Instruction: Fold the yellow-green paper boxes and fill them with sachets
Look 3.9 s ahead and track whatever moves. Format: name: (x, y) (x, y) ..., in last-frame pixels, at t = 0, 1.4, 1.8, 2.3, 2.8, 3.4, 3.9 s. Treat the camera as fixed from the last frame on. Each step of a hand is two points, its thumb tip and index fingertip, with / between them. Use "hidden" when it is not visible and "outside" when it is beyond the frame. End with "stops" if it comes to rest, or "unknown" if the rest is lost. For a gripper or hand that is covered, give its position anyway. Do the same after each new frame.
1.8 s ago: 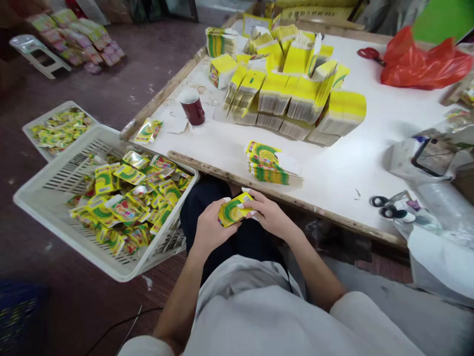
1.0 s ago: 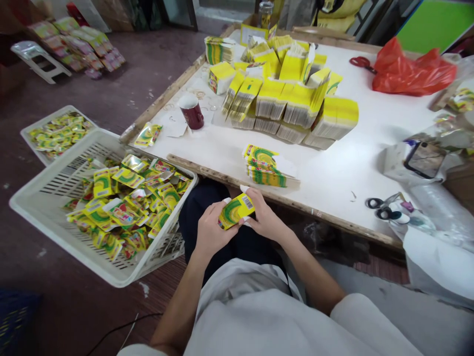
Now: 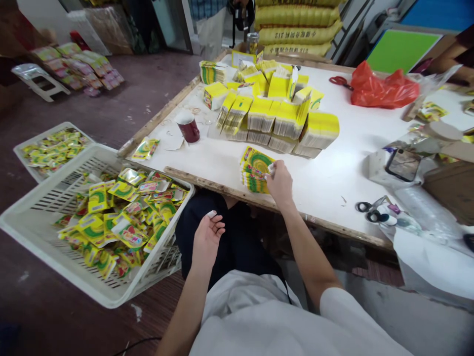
yellow-green paper box: (259, 162) (206, 221) (221, 221) (230, 217) (241, 228) (227, 225) (226, 226)
left hand: (208, 215)/(214, 213) (195, 219)/(212, 216) (215, 215)/(217, 211) (238, 248)/(219, 201) (241, 240)/(235, 218) (231, 236)/(225, 216) (232, 237)/(220, 214)
right hand: (268, 174)/(272, 168) (216, 245)/(218, 224) (227, 225)/(229, 223) (236, 221)/(226, 225) (234, 220)/(225, 206) (238, 224)/(224, 210) (237, 228)/(233, 203)

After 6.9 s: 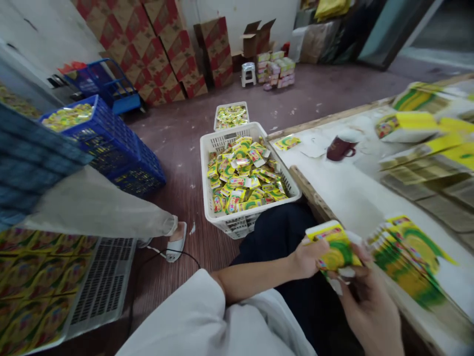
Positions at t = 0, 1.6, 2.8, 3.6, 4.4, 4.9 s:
yellow-green paper box: (333, 249) (346, 273) hidden hidden hidden hidden
yellow-green paper box: (418, 242) (418, 242) (418, 242) (417, 244) (313, 230) (323, 248)
left hand: (323, 239)/(351, 247) (341, 296)/(354, 266) (274, 189)/(262, 183) (321, 234)/(314, 226) (312, 217)/(328, 231) (336, 247)/(323, 238)
right hand: (327, 276)/(338, 273) (338, 275)/(347, 251) (454, 293)/(455, 286) (425, 265)/(439, 267) (314, 260)/(324, 257) (334, 263)/(329, 257)

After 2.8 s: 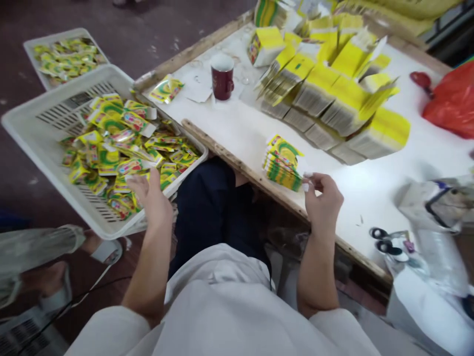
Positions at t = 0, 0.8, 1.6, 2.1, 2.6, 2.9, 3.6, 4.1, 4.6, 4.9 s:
yellow-green paper box: (287, 153) (286, 156) (211, 193) (227, 203) (244, 208) (248, 206) (244, 201) (246, 200) hidden hidden
left hand: (159, 166)/(145, 164) (223, 190)/(219, 183) (199, 184)/(223, 186) (234, 196)/(227, 191) (233, 224)/(235, 181) (248, 229)/(245, 197) (237, 214)/(241, 191) (242, 210)/(232, 183) (209, 181)/(212, 178) (220, 188)/(227, 179)
right hand: (303, 181)/(303, 175) (292, 168)/(298, 165) (224, 218)/(231, 209) (238, 210)/(235, 206) (261, 211)/(249, 213) (261, 204)/(277, 181) (256, 207)/(249, 188) (249, 210)/(259, 180) (289, 163)/(295, 162) (284, 176)/(289, 171)

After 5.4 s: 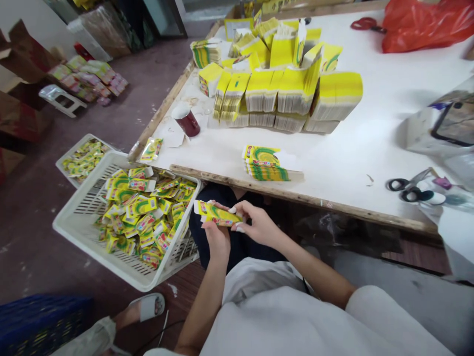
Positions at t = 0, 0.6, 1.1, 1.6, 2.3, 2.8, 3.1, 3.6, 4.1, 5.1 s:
yellow-green paper box: (219, 215) (241, 212) (242, 222) (239, 216) hidden hidden hidden hidden hidden hidden
yellow-green paper box: (265, 155) (265, 155) (265, 155) (265, 155) (265, 155) (264, 157) (261, 157) (212, 215) (229, 222) (236, 223)
left hand: (205, 217)/(217, 207) (248, 233)/(237, 207) (248, 234)/(241, 211) (241, 233)/(233, 210) (194, 208)/(205, 203) (232, 213)/(232, 209) (229, 216)/(231, 206) (218, 215)/(220, 210) (247, 242)/(235, 208) (246, 231)/(240, 215)
right hand: (233, 227)/(233, 215) (246, 217)/(242, 206) (239, 226)/(232, 200) (252, 221)/(239, 215) (274, 163)/(275, 156) (272, 163)/(279, 159) (269, 172)/(274, 166) (234, 225)/(236, 218) (247, 222)/(242, 219) (247, 221)/(230, 208)

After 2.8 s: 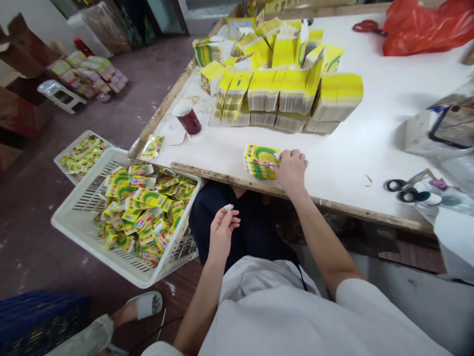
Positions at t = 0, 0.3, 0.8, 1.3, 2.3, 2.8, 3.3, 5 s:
yellow-green paper box: (264, 156) (262, 155) (213, 212) (230, 218) (236, 220) (238, 216) (235, 216) hidden
yellow-green paper box: hidden hidden (265, 154) (265, 154) (265, 154) (265, 154) (265, 154) (222, 205)
left hand: (232, 211)/(232, 207) (229, 213)/(231, 204) (219, 213)/(221, 208) (247, 239)/(235, 206) (246, 229)/(240, 213) (245, 231)/(237, 209) (241, 228)/(232, 207) (207, 211)/(215, 210)
right hand: (272, 163)/(279, 158) (269, 171)/(274, 165) (234, 223)/(236, 216) (247, 220)/(242, 217) (246, 219)/(230, 206) (250, 222)/(240, 218) (244, 223)/(239, 217) (230, 220)/(233, 208)

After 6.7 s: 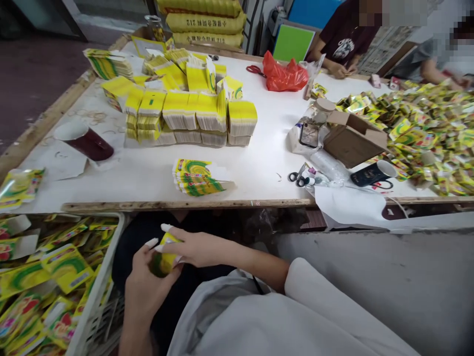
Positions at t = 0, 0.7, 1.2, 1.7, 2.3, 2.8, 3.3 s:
yellow-green paper box: (166, 253) (91, 266) outside outside outside outside hidden
yellow-green paper box: (196, 167) (196, 167) (193, 170) (124, 266) (173, 249) (184, 248) (170, 246)
right hand: (176, 260)/(160, 252) (196, 188)/(196, 180) (209, 180)/(208, 171) (154, 301)/(158, 262) (189, 238)/(184, 250) (173, 245)/(173, 226) (182, 243)/(164, 231)

